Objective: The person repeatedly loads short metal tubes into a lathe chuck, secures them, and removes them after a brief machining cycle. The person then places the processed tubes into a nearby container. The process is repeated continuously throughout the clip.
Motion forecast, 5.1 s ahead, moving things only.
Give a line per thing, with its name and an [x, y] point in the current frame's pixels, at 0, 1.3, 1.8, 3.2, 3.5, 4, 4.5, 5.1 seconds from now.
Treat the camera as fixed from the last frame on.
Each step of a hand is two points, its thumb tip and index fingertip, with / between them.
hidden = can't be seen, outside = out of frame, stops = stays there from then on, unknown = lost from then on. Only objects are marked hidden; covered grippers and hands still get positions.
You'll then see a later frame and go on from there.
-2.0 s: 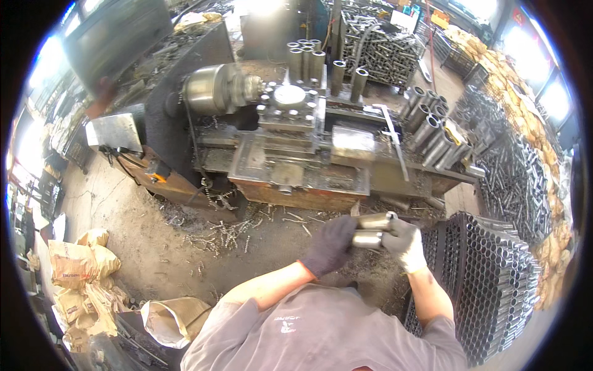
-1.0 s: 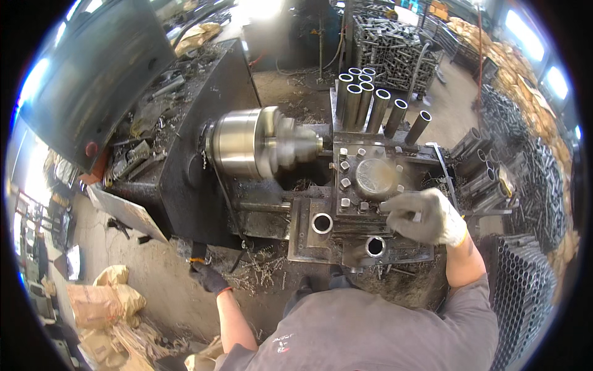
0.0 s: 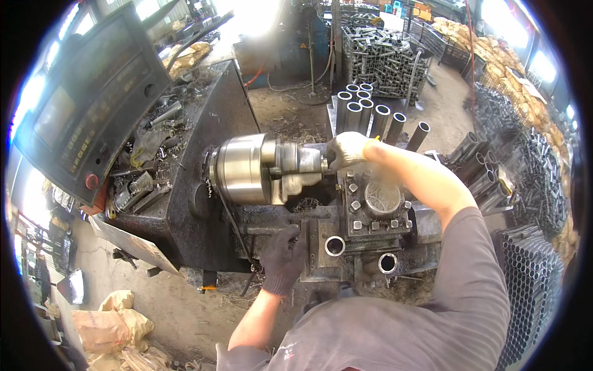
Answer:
short steel tube: [335, 247] [325, 234] [344, 162] [324, 166] [324, 166] [324, 166] [324, 166] hidden
short steel tube: [325, 160] hidden hidden hidden [396, 147] [454, 231] [339, 326] outside
left hand: [302, 243]/[293, 229] [338, 245]/[330, 235] [285, 230]/[282, 221] [195, 297]/[203, 296] [152, 264]/[137, 261] [150, 181]/[131, 163] [339, 338]/[322, 322] outside
right hand: [334, 170]/[336, 161] [348, 163]/[334, 150] [375, 163]/[376, 155] [361, 168]/[355, 155] [395, 156]/[397, 143] [441, 234]/[440, 214] [341, 344]/[326, 335] outside

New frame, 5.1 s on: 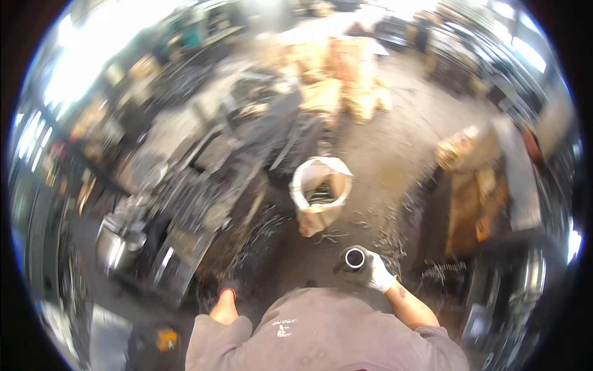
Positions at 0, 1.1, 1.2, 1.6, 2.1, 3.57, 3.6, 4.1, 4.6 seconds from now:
short steel tube: [353, 260] [204, 205] [204, 205] [204, 205] [204, 205] [204, 205] [204, 205] [186, 203] [153, 189]
short steel tube: hidden [142, 206] [142, 206] [142, 206] [142, 206] [245, 126] [258, 131] hidden hidden
tangle of metal shavings: hidden [140, 190] [140, 190] [151, 205] [142, 192] hidden hidden hidden hidden
left hand: [245, 288]/[240, 285] [188, 358]/[190, 362] [198, 355]/[199, 359] [264, 323]/[260, 326] [281, 332]/[277, 333] [149, 206]/[138, 202] [149, 205]/[138, 201] [159, 234]/[146, 228] [193, 350]/[194, 346]
right hand: [343, 275]/[346, 257] [193, 170]/[184, 172] [165, 167]/[156, 167] [147, 202]/[149, 204] [144, 177]/[132, 182] [250, 138]/[252, 133] [262, 144]/[264, 139] [192, 209]/[183, 206] [171, 173]/[168, 172]

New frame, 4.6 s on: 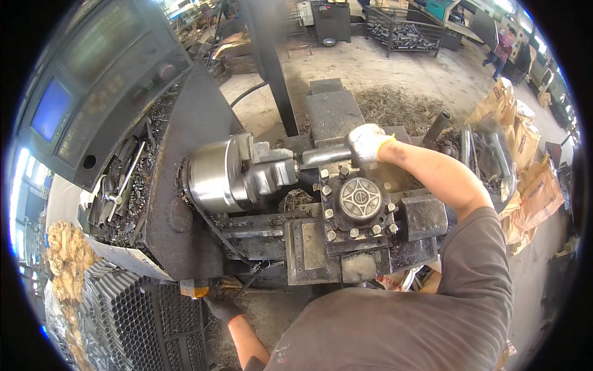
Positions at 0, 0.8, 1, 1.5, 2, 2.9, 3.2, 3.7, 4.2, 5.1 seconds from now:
short steel tube: [326, 156] [299, 164] [299, 164] [299, 164] [299, 164] hidden hidden hidden hidden hidden
left hand: [207, 294]/[211, 286] [193, 301]/[197, 298] [182, 284]/[174, 280] [159, 112]/[135, 97] [281, 335]/[273, 332] [363, 360]/[368, 355] outside outside outside outside
right hand: [360, 157]/[357, 149] [365, 141]/[361, 117] [377, 153]/[376, 144] [400, 51]/[402, 50] [324, 39]/[316, 29] [258, 325]/[258, 322] [245, 333]/[245, 332] outside outside outside

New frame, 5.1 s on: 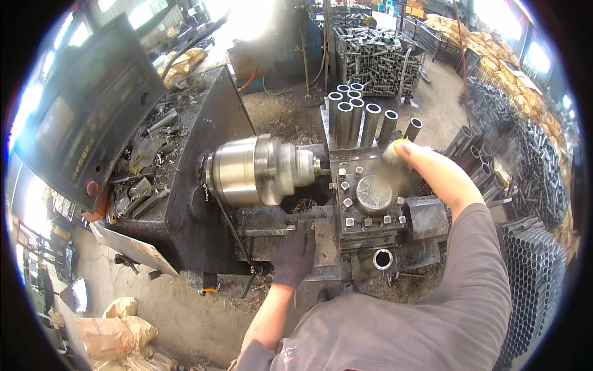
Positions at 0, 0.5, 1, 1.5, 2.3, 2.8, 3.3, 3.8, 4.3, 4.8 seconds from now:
short steel tube: [316, 166] [316, 166] [319, 167] [395, 145] hidden hidden hidden hidden hidden [429, 129]
short steel tube: [379, 261] [379, 261] [379, 261] [379, 261] [309, 191] [301, 136] [337, 166] [313, 160] [318, 164] [318, 164]
left hand: [314, 242]/[306, 235] [291, 278]/[287, 275] [291, 281]/[286, 276] [316, 232]/[307, 224] [300, 184]/[331, 185] [310, 131]/[317, 126] [261, 260]/[261, 256] [190, 302]/[204, 304] [198, 297]/[208, 300] [185, 284]/[171, 281]
right hand: [385, 168]/[377, 166] [334, 173]/[334, 169] [340, 174]/[331, 176] [394, 159]/[394, 150] [370, 156]/[360, 129] [334, 171]/[334, 157] [359, 176]/[359, 164] [321, 176]/[314, 165] [370, 173]/[368, 170] [410, 144]/[410, 125]

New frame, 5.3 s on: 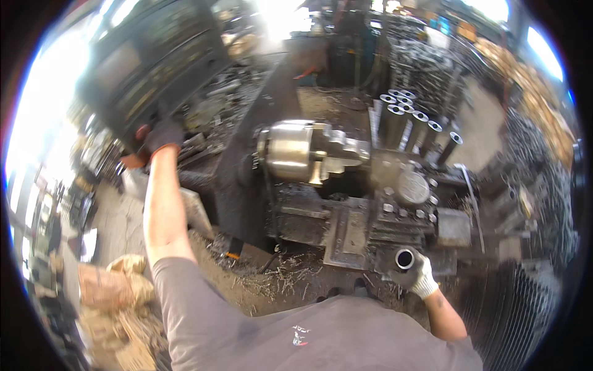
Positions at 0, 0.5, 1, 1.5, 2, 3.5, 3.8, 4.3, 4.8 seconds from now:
short steel tube: [404, 261] [402, 262] [382, 274] outside outside stops
left hand: [177, 116]/[162, 104] [280, 303]/[278, 306] outside outside outside outside outside unknown
right hand: [390, 268]/[397, 254] [390, 270]/[396, 253] [372, 282]/[372, 274] outside outside unknown

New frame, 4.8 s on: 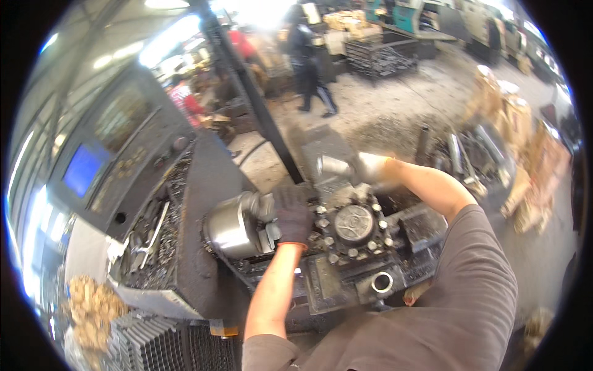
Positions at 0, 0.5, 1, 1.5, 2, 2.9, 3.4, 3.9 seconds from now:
short steel tube: [378, 285] [378, 285] [334, 247] [323, 203] [299, 204] [301, 212] hidden hidden
short steel tube: [337, 167] [464, 278] hidden hidden hidden hidden hidden hidden
left hand: [305, 206]/[299, 190] [306, 211]/[297, 193] [291, 305]/[287, 301] [230, 338]/[228, 336] [228, 336]/[233, 335] [186, 183]/[163, 166] outside outside
right hand: [349, 185]/[346, 174] [462, 260]/[469, 249] [367, 236]/[355, 224] [351, 201]/[346, 195] [308, 206]/[296, 189] [412, 245]/[402, 239] [305, 348]/[299, 347] [306, 337]/[308, 334]

